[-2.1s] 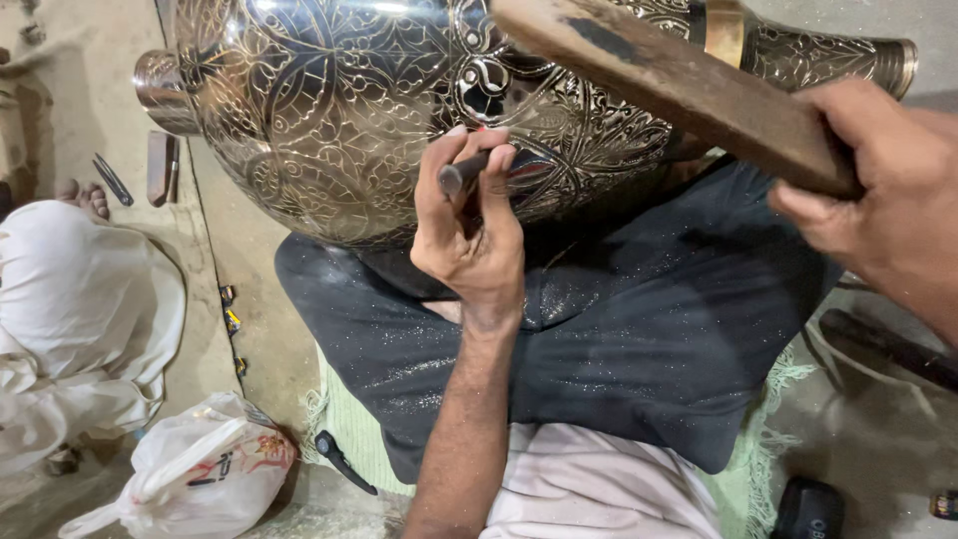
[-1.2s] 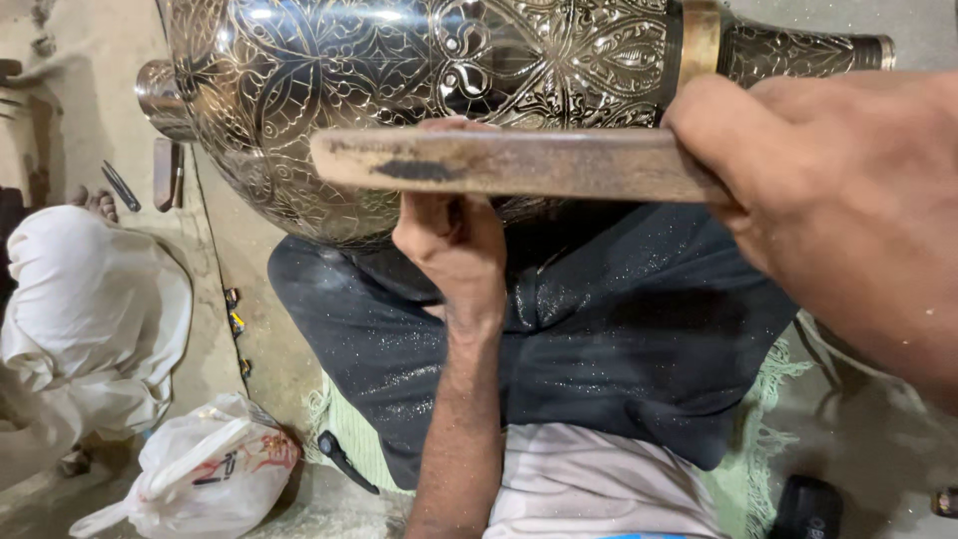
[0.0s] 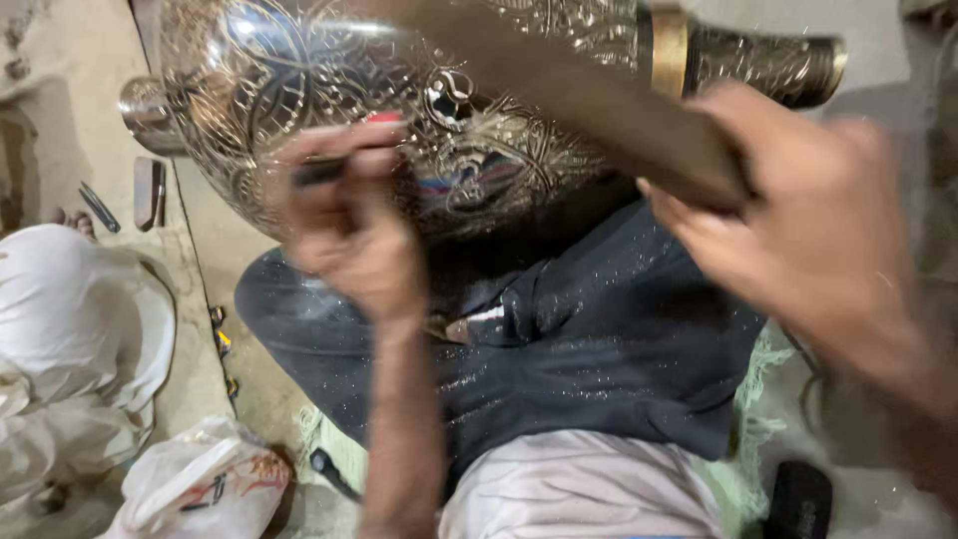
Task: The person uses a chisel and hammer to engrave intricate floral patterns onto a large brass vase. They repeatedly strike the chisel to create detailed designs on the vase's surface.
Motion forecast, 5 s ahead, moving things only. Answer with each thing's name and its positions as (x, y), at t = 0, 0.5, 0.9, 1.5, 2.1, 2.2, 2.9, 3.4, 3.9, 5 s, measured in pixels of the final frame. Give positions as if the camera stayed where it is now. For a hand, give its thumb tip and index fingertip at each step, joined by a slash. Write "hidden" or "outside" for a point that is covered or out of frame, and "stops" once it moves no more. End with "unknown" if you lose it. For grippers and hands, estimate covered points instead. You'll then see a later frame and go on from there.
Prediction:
steel engraving chisel: (329, 169) (342, 5) outside (580, 160) (578, 154) (576, 158) (565, 161) (562, 157) (562, 154) (569, 153)
flat wooden mallet stick: (576, 97) (628, 144) (657, 171) (690, 201) (627, 206) (648, 214) (643, 225) (700, 241) (725, 255) (640, 218)
left hand: (374, 160)/(338, 145) (358, 73)/(356, 7) (408, 36)/outside (546, 182)/(574, 145) (551, 176)/(578, 141) (541, 177)/(570, 137) (545, 176)/(559, 144) (545, 178)/(569, 134) (542, 178)/(567, 136) (545, 172)/(562, 138)
right hand: (650, 187)/(673, 137) (694, 303)/(714, 280) (696, 322)/(714, 296) (629, 295)/(652, 270) (618, 293)/(639, 276) (635, 290)/(664, 271) (637, 295)/(658, 293) (652, 280)/(682, 265) (625, 275)/(642, 283) (623, 293)/(647, 280)

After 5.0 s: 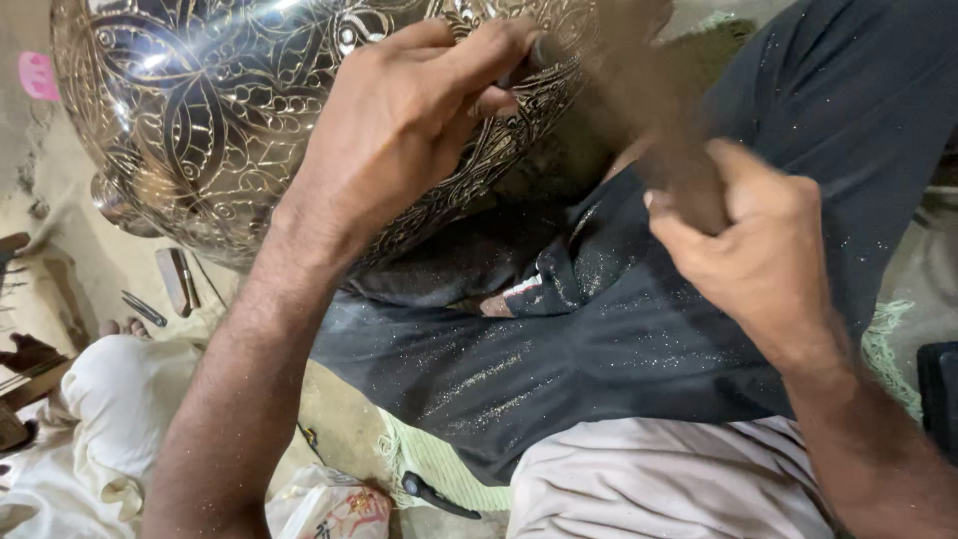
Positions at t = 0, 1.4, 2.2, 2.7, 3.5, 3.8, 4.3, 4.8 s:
steel engraving chisel: (533, 57) (503, 82) (516, 65) (516, 49) (504, 56) stops
flat wooden mallet stick: (656, 105) (614, 114) (784, 117) (729, 104) (780, 113) (787, 117) (780, 111) (743, 106)
left hand: (512, 94)/(515, 41) (486, 96)/(502, 53) (499, 108)/(502, 58) (488, 91)/(492, 44) (486, 89)/(483, 61) (489, 94)/(480, 56) (486, 105)/(476, 60) (460, 88)/(483, 50)
right hand: (664, 205)/(690, 178) (639, 196)/(669, 191) (648, 187)/(672, 180) (661, 169)/(687, 180) (656, 168)/(683, 175) (663, 162)/(689, 160) (638, 160)/(661, 171) (646, 166)/(688, 130)

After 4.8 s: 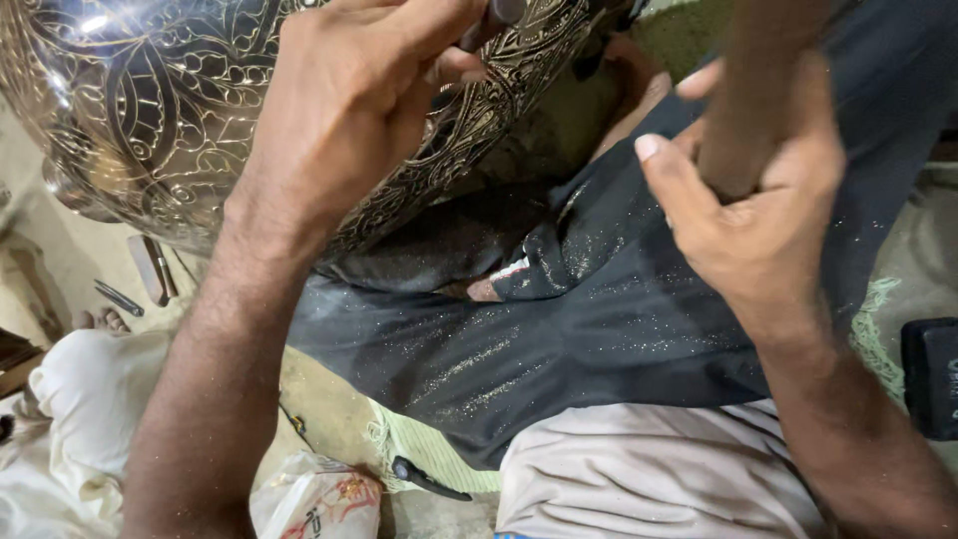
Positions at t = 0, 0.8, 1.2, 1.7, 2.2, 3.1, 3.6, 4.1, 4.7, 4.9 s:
steel engraving chisel: (494, 19) (491, 28) (493, 38) (500, 15) (504, 18) (475, 36) (481, 41) (472, 24) stops
flat wooden mallet stick: (760, 82) (758, 83) (628, 87) (805, 84) (761, 85) (593, 82) (605, 88) (666, 87) (706, 77) (621, 79)
left hand: (448, 57)/(473, 12) (477, 79)/(471, 14) (463, 68)/(472, 27) (457, 65)/(471, 7) (480, 71)/(475, 18) (475, 72)/(467, 18) (455, 72)/(462, 20) (473, 59)/(465, 16) (449, 53)/(444, 23) (439, 50)/(438, 20)
right hand: (651, 147)/(699, 109) (641, 135)/(673, 132) (632, 153)/(667, 145) (680, 129)/(724, 118) (649, 131)/(679, 129) (638, 159)/(658, 123) (631, 157)/(660, 149) (629, 148)/(653, 132) (633, 125)/(668, 114) (637, 132)/(663, 122)

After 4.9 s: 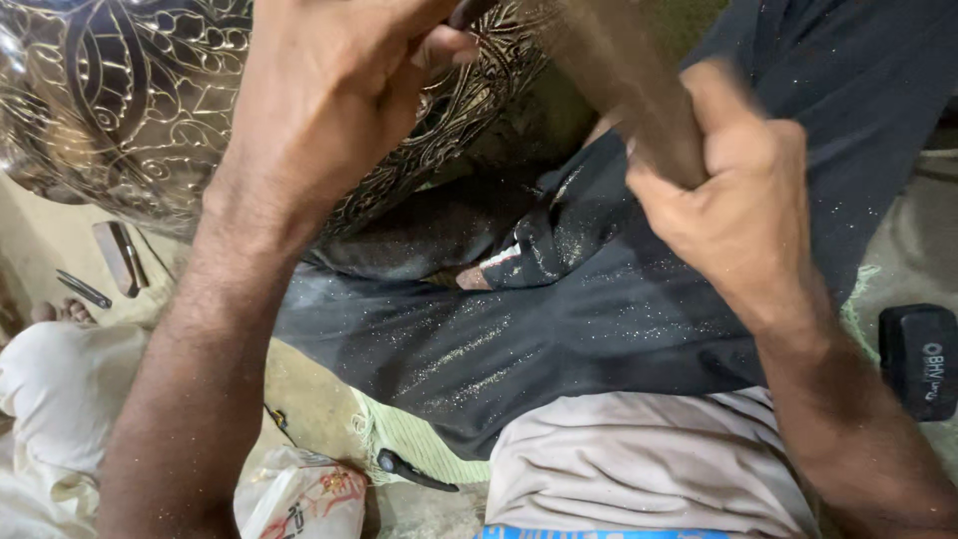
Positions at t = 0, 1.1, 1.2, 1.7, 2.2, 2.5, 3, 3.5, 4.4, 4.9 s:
steel engraving chisel: (470, 12) (479, 21) (485, 20) (470, 47) (486, 22) (484, 40) (488, 20) (466, 42) (475, 25) (472, 29)
flat wooden mallet stick: (626, 78) (755, 88) (685, 92) (579, 79) (672, 99) (600, 83) (620, 78) (578, 80) (794, 92) (773, 88)
left hand: (442, 43)/(442, 12) (458, 62)/(454, 15) (456, 61)/(452, 21) (455, 69)/(456, 25) (437, 56)/(459, 11) (451, 69)/(463, 20) (442, 51)/(466, 2) (455, 69)/(453, 25) (430, 68)/(445, 28) (419, 62)/(449, 16)
right hand: (641, 132)/(667, 122) (650, 131)/(684, 140) (640, 161)/(657, 161) (623, 163)/(643, 127) (630, 148)/(655, 154) (614, 153)/(640, 136) (626, 146)/(654, 138) (620, 178)/(645, 169) (648, 142)/(692, 140) (639, 159)/(682, 151)

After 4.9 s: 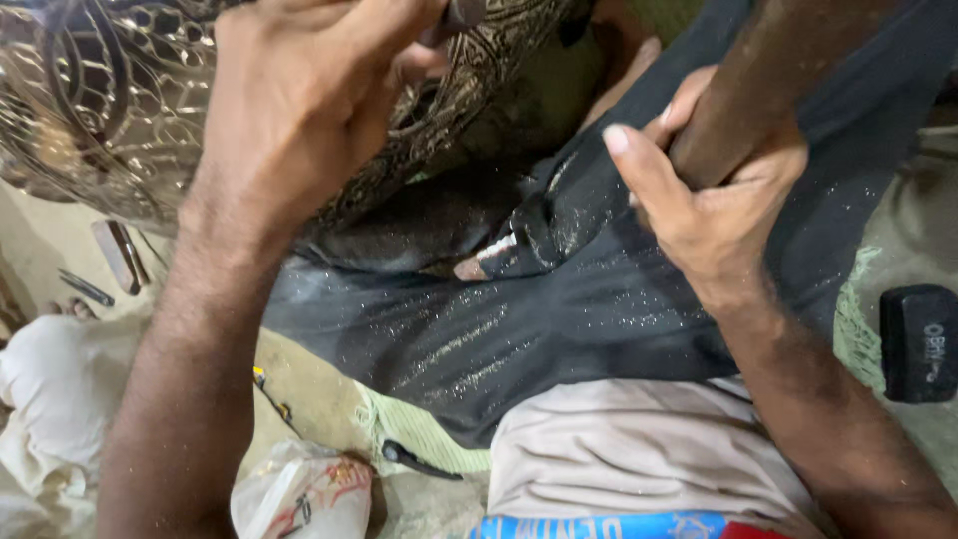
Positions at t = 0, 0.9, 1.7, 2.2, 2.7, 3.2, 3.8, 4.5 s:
steel engraving chisel: (454, 21) hidden (221, 363) outside outside outside outside outside
flat wooden mallet stick: (763, 78) (557, 81) (432, 159) outside outside hidden outside outside
left hand: (400, 56)/(429, 8) (417, 62)/(420, 40) (235, 356)/(218, 350) outside outside outside outside outside
right hand: (628, 153)/(673, 144) (608, 165)/(635, 143) (495, 265)/(499, 231) outside outside unknown

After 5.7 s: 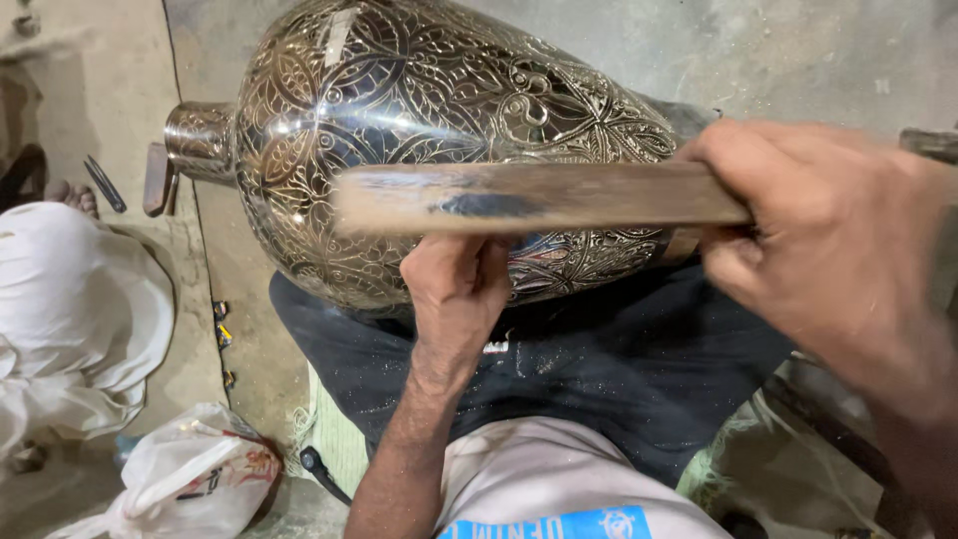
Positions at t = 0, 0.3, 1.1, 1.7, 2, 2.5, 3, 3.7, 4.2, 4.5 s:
steel engraving chisel: (502, 211) (506, 212) (497, 221) (490, 228) (444, 96) (641, 194) (641, 199) (642, 199) (630, 204) (639, 199)
flat wooden mallet stick: (546, 198) (567, 110) (583, 190) (624, 188) (852, 152) (831, 283) (819, 273) (869, 251) (727, 265) (775, 271)
left hand: (492, 240)/(508, 213) (496, 235)/(507, 217) (492, 232)/(510, 192) (513, 219)/(513, 200) (478, 137)/(464, 84) (615, 211)/(656, 179) (602, 212)/(658, 187) (611, 225)/(655, 185) (610, 225)/(649, 195) (614, 223)/(654, 183)
right hand: (717, 198)/(703, 175) (703, 205)/(690, 161) (733, 207)/(725, 190) (775, 229)/(774, 196) (781, 255)/(799, 257) (727, 353)/(740, 341) (745, 353)/(773, 324) (752, 310)/(771, 313) (719, 340)/(741, 318) (735, 331)/(752, 319)

